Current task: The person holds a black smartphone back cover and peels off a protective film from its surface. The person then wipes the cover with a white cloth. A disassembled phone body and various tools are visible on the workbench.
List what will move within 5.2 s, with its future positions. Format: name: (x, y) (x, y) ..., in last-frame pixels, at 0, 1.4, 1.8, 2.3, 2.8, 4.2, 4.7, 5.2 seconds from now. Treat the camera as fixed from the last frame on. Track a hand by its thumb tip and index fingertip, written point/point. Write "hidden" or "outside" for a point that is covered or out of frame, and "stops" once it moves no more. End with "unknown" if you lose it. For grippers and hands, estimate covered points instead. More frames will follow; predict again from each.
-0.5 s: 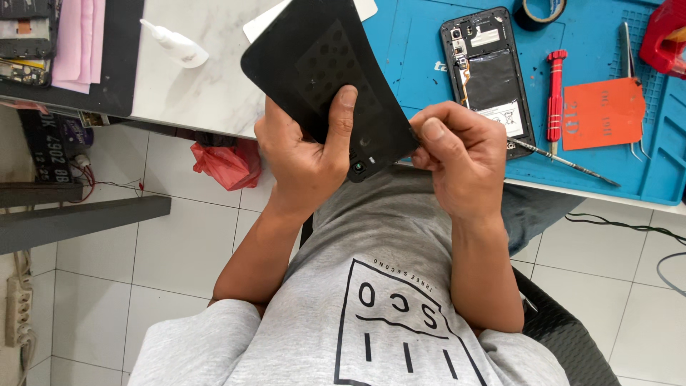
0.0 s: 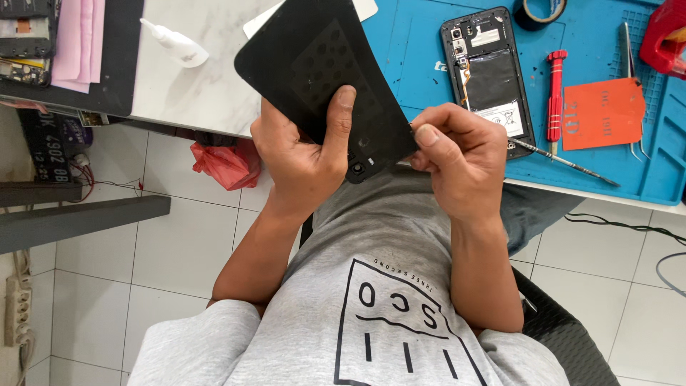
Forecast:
black smartphone back cover: (324, 84) (323, 83) (320, 81) (315, 79) (308, 74) (303, 97) (321, 101) (318, 107)
left hand: (345, 93)/(316, 74) (343, 93)/(316, 78) (343, 93)/(311, 75) (339, 90)/(304, 72) (332, 84)/(299, 69) (322, 103)/(283, 88) (339, 110)/(308, 100) (345, 113)/(312, 103)
right hand: (422, 126)/(412, 128) (411, 134)/(407, 133) (410, 116)/(408, 138) (419, 117)/(408, 128) (428, 126)/(410, 119) (437, 103)/(409, 108) (447, 85)/(416, 129) (440, 89)/(421, 128)

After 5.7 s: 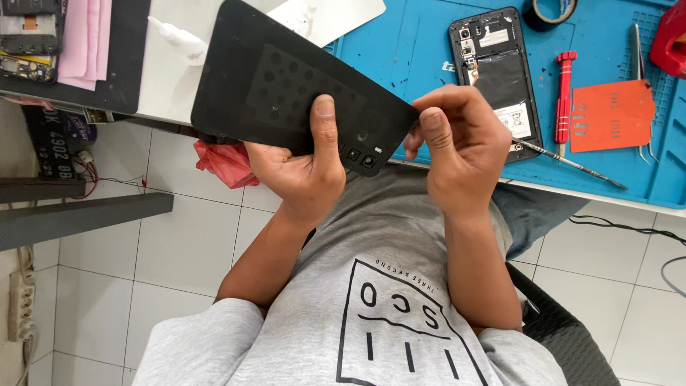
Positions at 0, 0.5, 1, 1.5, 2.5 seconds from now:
black smartphone back cover: (303, 92) (315, 104) (310, 101) (313, 108) (320, 102)
left hand: (328, 106)/(284, 91) (342, 112)/(303, 102) (332, 110)/(304, 109) (329, 107)/(298, 104) (343, 104)/(311, 81)
right hand: (428, 108)/(420, 108) (448, 92)/(419, 136) (422, 106)/(425, 114) (465, 93)/(445, 141) (445, 69)/(429, 85)

